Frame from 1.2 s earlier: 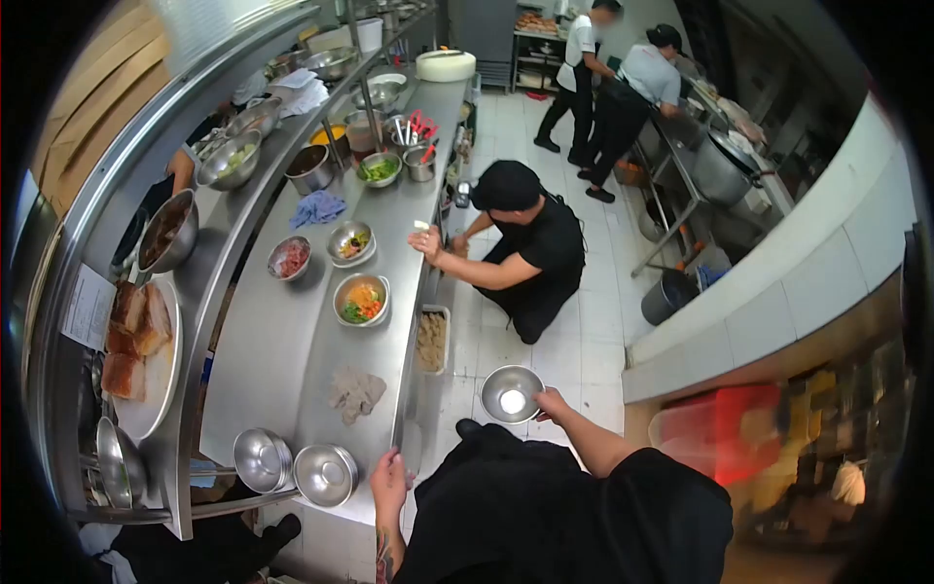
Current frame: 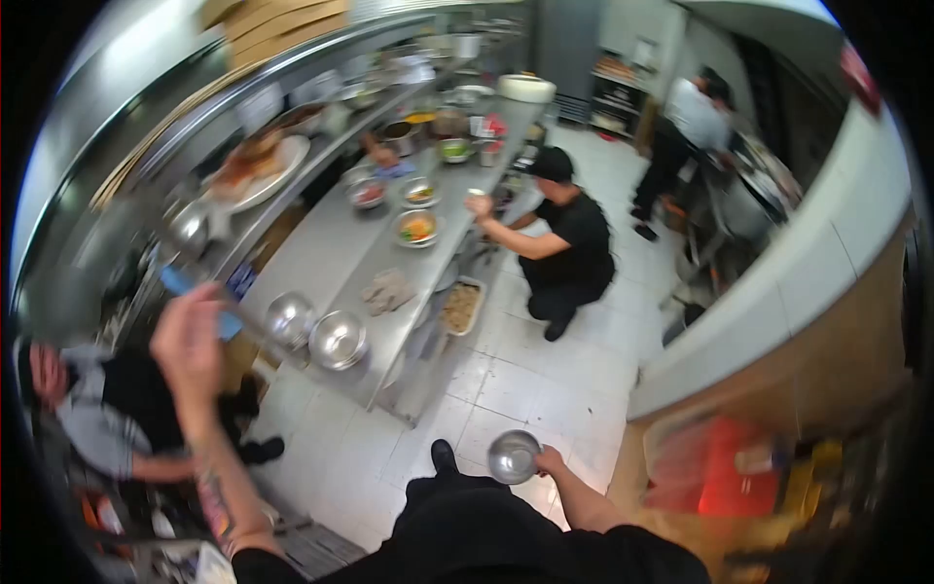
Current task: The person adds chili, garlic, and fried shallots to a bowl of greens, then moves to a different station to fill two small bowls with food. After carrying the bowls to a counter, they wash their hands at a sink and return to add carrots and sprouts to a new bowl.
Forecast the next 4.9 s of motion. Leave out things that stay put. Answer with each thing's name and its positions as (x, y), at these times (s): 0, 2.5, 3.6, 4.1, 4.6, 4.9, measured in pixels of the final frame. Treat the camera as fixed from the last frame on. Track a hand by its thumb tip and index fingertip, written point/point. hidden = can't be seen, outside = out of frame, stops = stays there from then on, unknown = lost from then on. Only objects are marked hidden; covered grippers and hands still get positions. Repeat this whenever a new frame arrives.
empty steel mixing bowl: (514, 457) (622, 99) stops
left hand: (206, 301)/(209, 287) (110, 166)/(109, 166) (142, 124)/(123, 154) (135, 126)/(120, 147) (141, 122)/(127, 142) (281, 286)/(289, 292)
right hand: (532, 455)/(533, 451) (561, 468)/(561, 472) (577, 449)/(574, 449) (551, 438)/(547, 428) (554, 450)/(554, 448) (640, 313)/(657, 292)

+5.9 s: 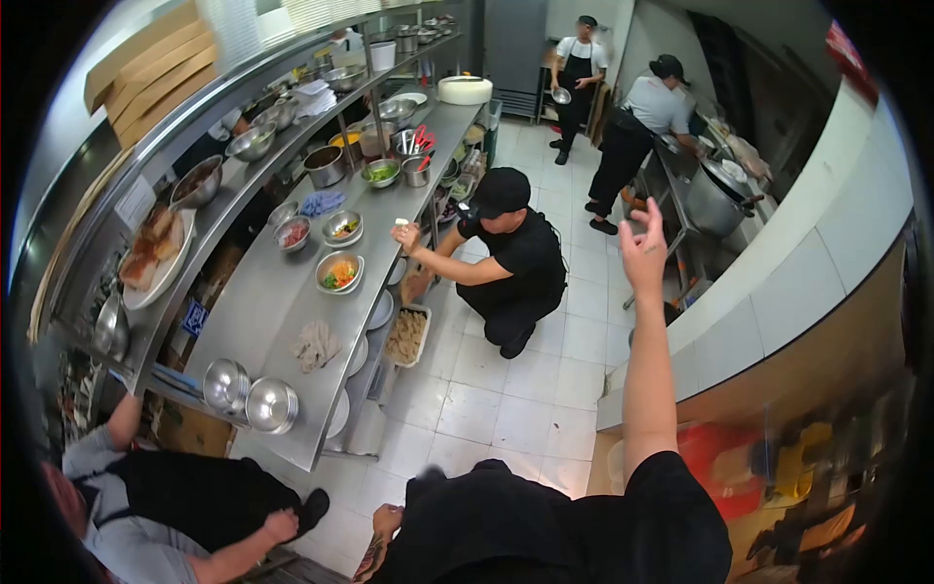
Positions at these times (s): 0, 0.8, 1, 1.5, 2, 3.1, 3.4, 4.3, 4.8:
empty steel mixing bowl: (562, 95) (453, 220) (371, 390) (222, 376) stops
clear plastic bag: hidden hidden hidden hidden hidden hidden hidden outside (577, 461)
left hand: (402, 505)/(396, 509) (415, 193)/(413, 195) (354, 416)/(345, 406) (342, 514)/(344, 511) (294, 548)/(290, 540) outside outside outside/(468, 580) (535, 491)/(526, 483)
right hand: (624, 224)/(651, 200) (466, 206)/(459, 200) (387, 372)/(369, 348) (228, 350)/(233, 338) (580, 456)/(579, 459) (629, 465)/(628, 463) (649, 476)/(646, 476) outside/(494, 576) (620, 421)/(611, 414)

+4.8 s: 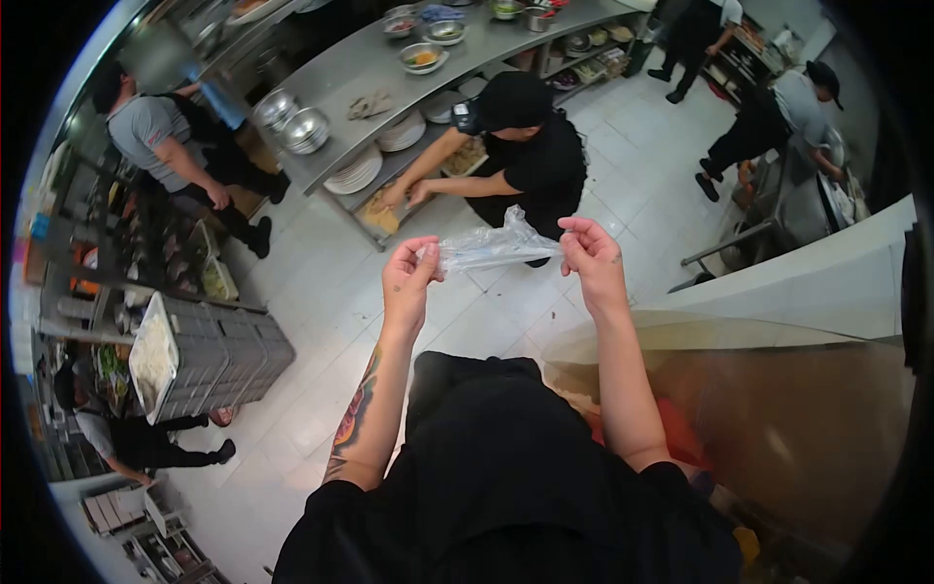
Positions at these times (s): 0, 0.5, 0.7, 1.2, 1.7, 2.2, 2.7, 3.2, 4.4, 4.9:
clear plastic bag: (496, 245) (661, 160) (688, 129) (724, 95) (712, 36) (697, 39) (685, 18) (673, 2) hidden hidden
left hand: (435, 243)/(438, 239) (633, 137)/(634, 134) (674, 109)/(673, 104) (719, 93)/(716, 92) (705, 34)/(698, 29) (687, 25)/(687, 30) (672, 16)/(677, 20) (673, 0)/(670, 0) (691, 76)/(695, 83) (662, 48)/(661, 53)
right hand: (566, 233)/(561, 223) (710, 169)/(704, 159) (712, 143)/(710, 140) (729, 95)/(729, 95) (722, 40)/(725, 43) (748, 49)/(748, 48) (690, 13)/(689, 8) outside outside outside

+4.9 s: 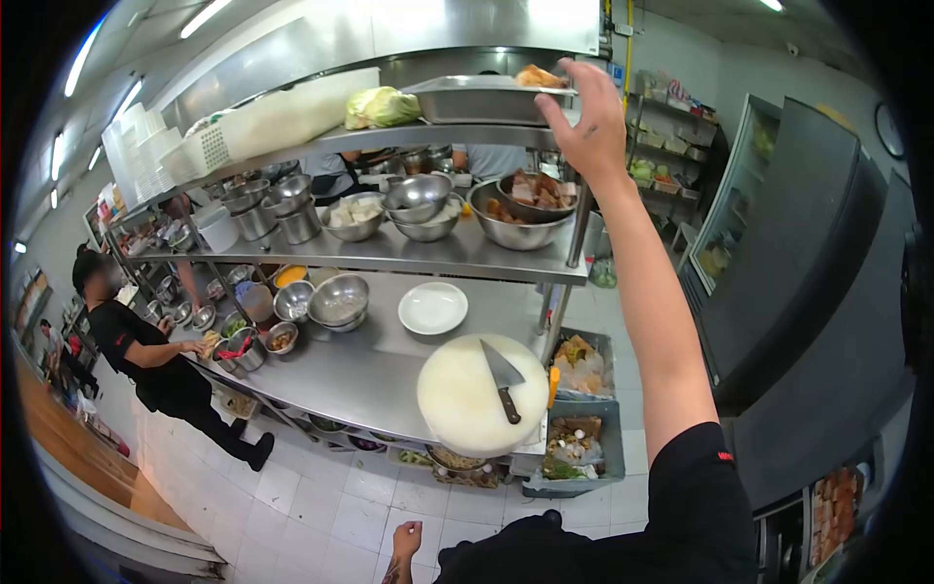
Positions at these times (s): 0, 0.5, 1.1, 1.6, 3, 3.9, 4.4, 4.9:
rectangular steel pan of roast chicken: (489, 101) (476, 100) (504, 96) (513, 92) (514, 88) (514, 100) stops
roast chicken half: (540, 77) (540, 77) (540, 77) (540, 77) (569, 53) (525, 70) hidden hidden
left hand: (421, 522)/(419, 524) (399, 308)/(396, 284) (476, 119)/(471, 98) (478, 113)/(479, 99) (476, 116)/(490, 94) (470, 97)/(473, 81) (449, 164)/(450, 127) (423, 512)/(422, 504)
right hand: (549, 94)/(562, 67) (520, 115)/(525, 84) (536, 128)/(538, 98) (541, 46)/(558, 30) (575, 41)/(575, 24) (604, 73)/(591, 70) (595, 342)/(590, 344) (577, 267)/(563, 268)

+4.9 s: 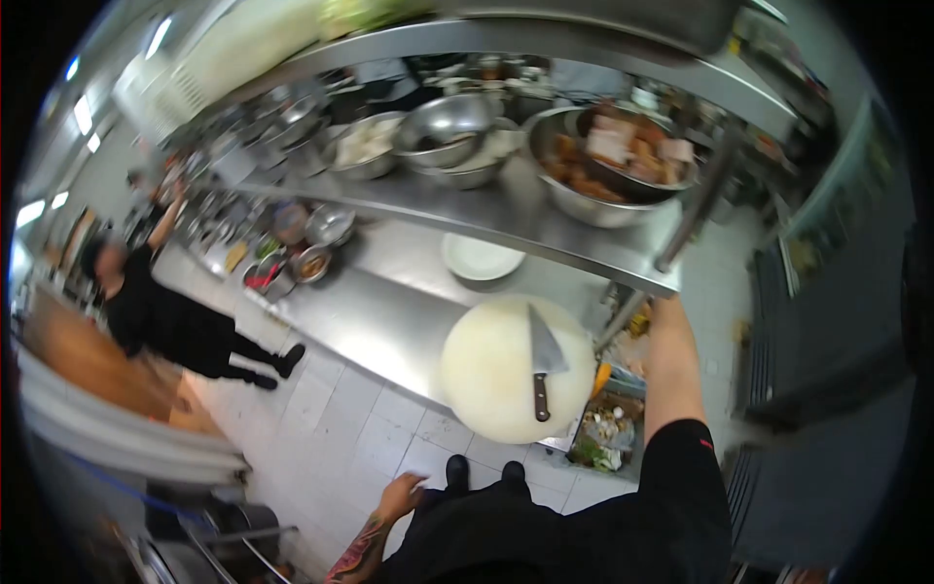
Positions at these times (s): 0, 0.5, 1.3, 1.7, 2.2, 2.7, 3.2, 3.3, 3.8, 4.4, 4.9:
left hand: (421, 485)/(423, 477) (407, 559)/(407, 563) (343, 487)/(344, 488) (360, 544)/(364, 548) (336, 500)/(339, 501) (369, 497)/(367, 497) (389, 472)/(389, 471) (397, 481)/(396, 482) (421, 493)/(419, 492) (404, 503)/(405, 504) (404, 511)/(403, 512)
right hand: (664, 237)/(647, 232) (668, 269)/(671, 261) (487, 180)/(501, 207) (534, 157)/(550, 170) (523, 160)/(540, 180) (500, 165)/(519, 193) (490, 170)/(506, 197) (487, 171)/(503, 201) (470, 185)/(489, 205) stops

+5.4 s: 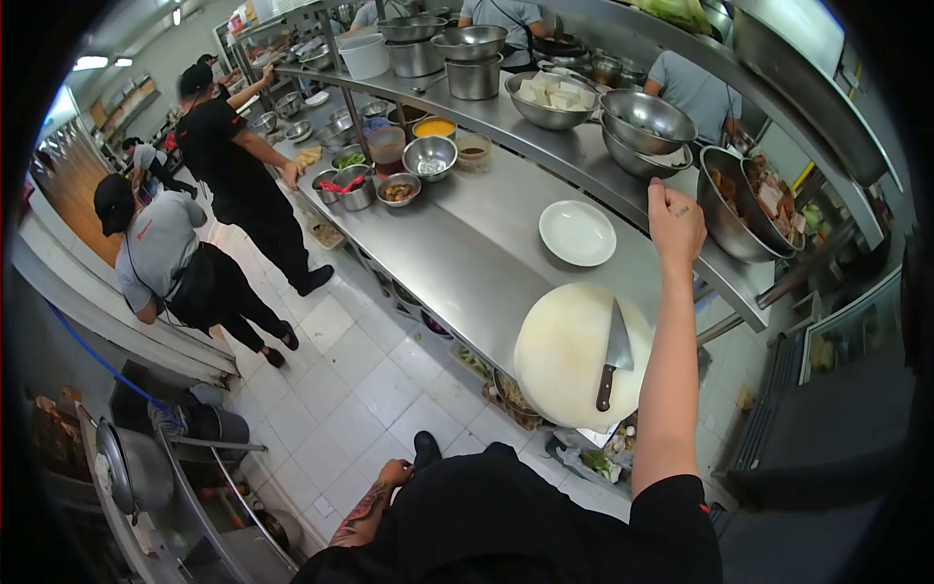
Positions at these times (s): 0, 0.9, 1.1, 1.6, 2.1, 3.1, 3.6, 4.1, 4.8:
left hand: (414, 464)/(411, 464) (416, 464)/(410, 457) (416, 462)/(410, 457) (412, 465)/(408, 461) (411, 463)/(408, 461) (412, 459)/(410, 453) (423, 445)/(425, 438) (428, 444)/(431, 437) (340, 415)/(349, 403)
right hand: (656, 177)/(661, 206) (661, 179)/(661, 207) (660, 180)/(659, 205) (659, 180)/(658, 205) (659, 180)/(658, 205) (660, 181)/(658, 204) (666, 194)/(660, 206) (663, 197)/(658, 208) (594, 193)/(575, 221)

